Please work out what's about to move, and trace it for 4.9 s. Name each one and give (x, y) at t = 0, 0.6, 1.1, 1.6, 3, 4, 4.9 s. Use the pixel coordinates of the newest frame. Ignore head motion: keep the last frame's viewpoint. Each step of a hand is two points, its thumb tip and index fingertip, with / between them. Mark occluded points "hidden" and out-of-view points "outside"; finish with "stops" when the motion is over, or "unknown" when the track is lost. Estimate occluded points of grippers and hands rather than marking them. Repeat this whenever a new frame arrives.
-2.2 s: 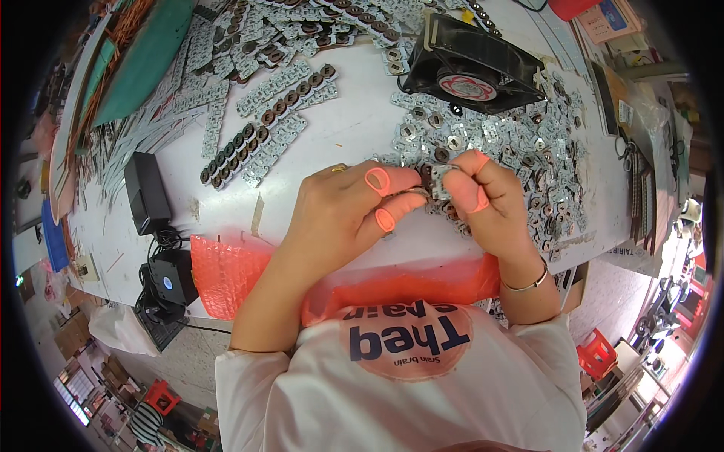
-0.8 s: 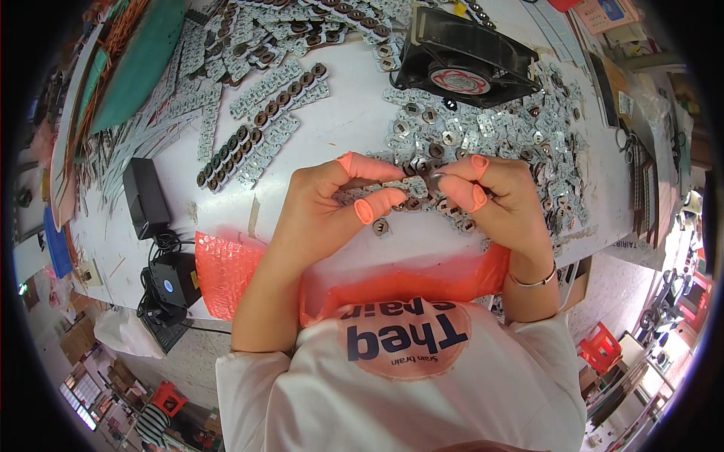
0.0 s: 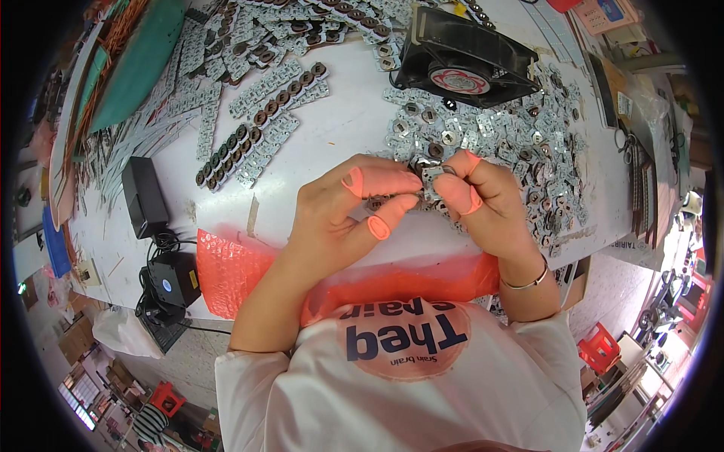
strip of small circuit boards: (396, 197) (399, 191) (389, 185) (388, 190) (397, 195) (390, 177) (394, 181)
small round metal disc tool: (446, 171) (439, 166) (431, 177) (439, 175) (439, 168) (444, 159) (446, 163)
left hand: (409, 202)/(407, 180) (403, 196)/(403, 177) (401, 194)/(401, 172) (401, 199)/(393, 175) (402, 199)/(403, 176) (393, 187)/(392, 163) (396, 192)/(393, 169)
right hand: (437, 184)/(446, 195) (437, 175)/(447, 189) (440, 185)/(435, 178) (445, 186)/(444, 189) (438, 177)/(440, 192) (447, 174)/(446, 168) (449, 179)/(445, 173)

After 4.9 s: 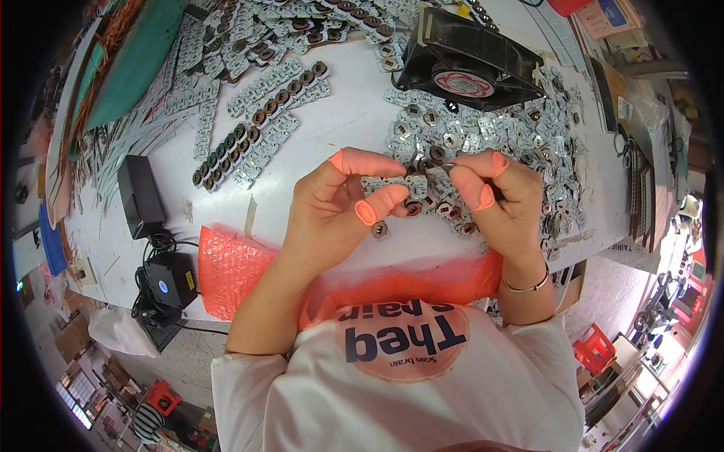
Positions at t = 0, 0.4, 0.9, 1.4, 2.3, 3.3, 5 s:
strip of small circuit boards: (396, 184) (399, 190) (407, 211) (412, 186) (404, 175) (427, 187) (421, 187)
small round metal disc tool: (448, 166) (440, 184) (435, 209) (433, 176) (437, 171) (450, 167) (431, 181)
left hand: (397, 195)/(396, 172) (403, 200)/(404, 174) (402, 218)/(397, 196) (393, 193)/(393, 174) (398, 185)/(396, 154) (416, 206)/(414, 185) (411, 200)/(418, 175)
right hand: (451, 182)/(448, 176) (452, 185)/(445, 177) (434, 209)/(437, 219) (427, 186)/(438, 200) (447, 173)/(450, 173) (449, 176)/(444, 192) (436, 190)/(433, 198)

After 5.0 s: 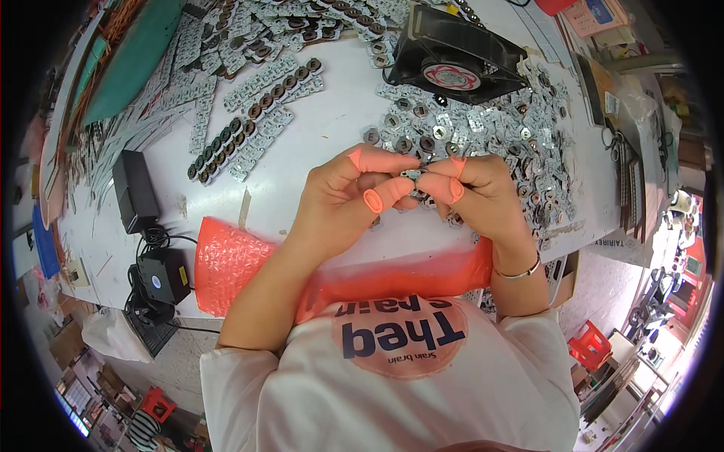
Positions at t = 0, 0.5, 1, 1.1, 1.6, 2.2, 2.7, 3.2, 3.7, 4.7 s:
strip of small circuit boards: (412, 176) (417, 190) (424, 171) (427, 176) hidden hidden hidden hidden hidden hidden
strip of small circuit boards: (259, 142) (259, 142) (259, 142) (259, 142) (291, 125) (347, 138) (379, 167) (382, 196) (392, 212) (404, 178)
small round metal disc tool: (422, 171) (427, 175) (444, 153) (484, 132) (412, 183) (414, 184) (433, 163) (418, 188) (428, 202) (431, 153)
left hand: (403, 188)/(409, 164) (402, 190)/(410, 167) (416, 195)/(404, 171) (416, 191)/(407, 168) (289, 153)/(286, 133) (336, 155)/(307, 118) (380, 181)/(377, 162) (379, 200)/(381, 185) (399, 227)/(401, 210) (394, 188)/(396, 171)
right hand: (426, 179)/(424, 188) (427, 180)/(432, 196) (462, 143)/(448, 156) (491, 135)/(468, 144) (423, 182)/(412, 189) (425, 178)/(411, 180) (440, 166)/(433, 171) (424, 197)/(425, 190) (431, 211)/(430, 216) (430, 159)/(431, 174)

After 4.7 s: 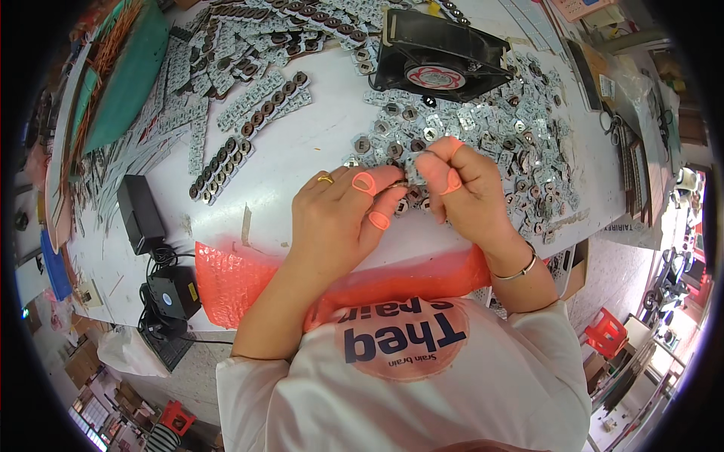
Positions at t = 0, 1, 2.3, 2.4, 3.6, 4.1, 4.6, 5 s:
strip of small circuit boards: (396, 184) (378, 204) (385, 189) (377, 183) (379, 188) (380, 191) (377, 188) (386, 205)
small round metal disc tool: (422, 156) (410, 191) (418, 164) (416, 164) (421, 173) (428, 164) (417, 176) (418, 197)
left hand: (389, 194)/(389, 177) (395, 213)/(385, 191) (388, 191)/(388, 176) (381, 187)/(381, 169) (391, 198)/(386, 172) (393, 196)/(386, 172) (388, 195)/(383, 171) (396, 217)/(391, 192)
right hand: (421, 162)/(425, 177) (418, 197)/(413, 191) (420, 171)/(423, 183) (421, 170)/(423, 178) (429, 176)/(428, 187) (429, 173)/(431, 180) (421, 180)/(420, 180) (428, 191)/(425, 204)

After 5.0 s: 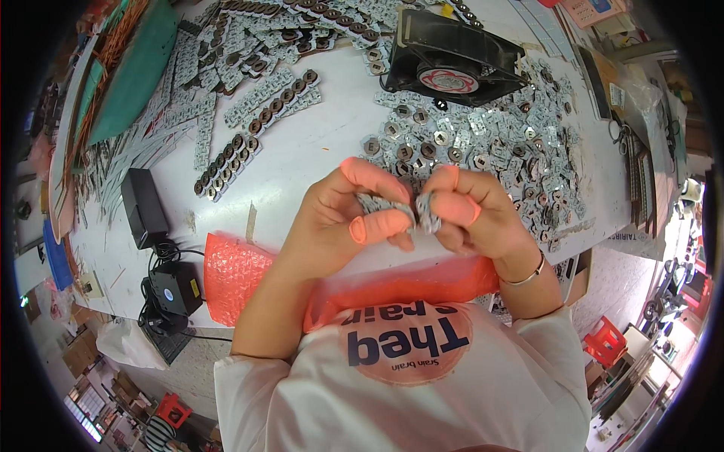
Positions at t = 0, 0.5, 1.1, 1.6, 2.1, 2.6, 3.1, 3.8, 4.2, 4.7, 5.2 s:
strip of small circuit boards: (396, 209) (399, 185) (376, 172) (392, 188) (397, 185) (407, 180) (396, 172) (401, 185) (404, 184) (414, 186) (414, 184)
small round metal disc tool: (428, 201) (436, 169) (417, 172) (419, 184) (436, 171) (434, 168) (414, 179) (431, 172) (416, 190) (430, 176) (430, 171)
left hand: (405, 221)/(400, 196) (394, 195)/(394, 176) (384, 180)/(378, 159) (397, 201)/(391, 176) (402, 201)/(390, 179) (396, 190)/(390, 173) (387, 182)/(386, 160) (394, 196)/(388, 172) (396, 196)/(388, 176) (398, 202)/(397, 179) (393, 193)/(391, 177)
right hand: (437, 196)/(434, 209) (437, 176)/(438, 190) (428, 176)/(427, 174) (426, 191)/(423, 183) (438, 178)/(433, 184) (434, 177)/(435, 189) (424, 186)/(425, 183) (439, 178)/(435, 183) (422, 195)/(423, 195) (430, 181)/(436, 196) (429, 179)/(432, 196)

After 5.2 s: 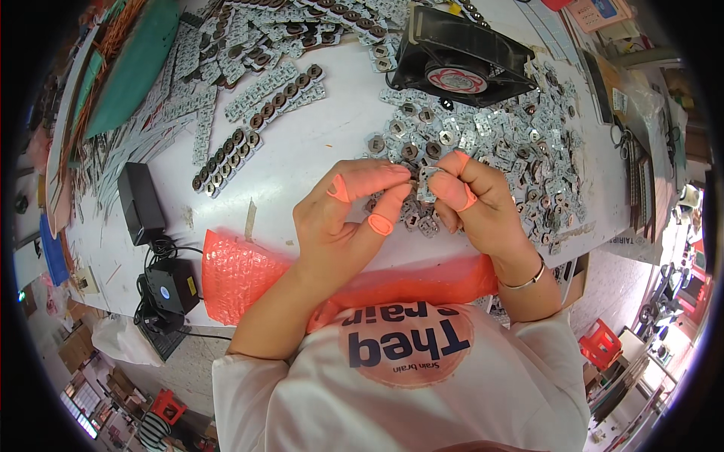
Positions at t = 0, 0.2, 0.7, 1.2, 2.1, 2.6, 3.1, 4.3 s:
circuit board strips with dark round buttons: (285, 95) (285, 95) (285, 95) (285, 95) (285, 95) (285, 95) (286, 89) (378, 193)
small round metal disc tool: (436, 171) (432, 170) (437, 166) (422, 183) (439, 171) (447, 161) (393, 235) (428, 183)
left hand: (397, 193)/(396, 176) (396, 195)/(397, 177) (398, 192)/(398, 175) (401, 196)/(403, 178) (412, 208)/(409, 177) (415, 208)/(403, 185) (303, 121)/(293, 90) (389, 198)/(380, 178)
right hand: (435, 179)/(437, 196) (434, 180)/(436, 196) (435, 173)/(443, 187) (433, 190)/(428, 186) (440, 177)/(436, 189) (455, 158)/(447, 174) (406, 225)/(397, 225) (436, 183)/(437, 188)

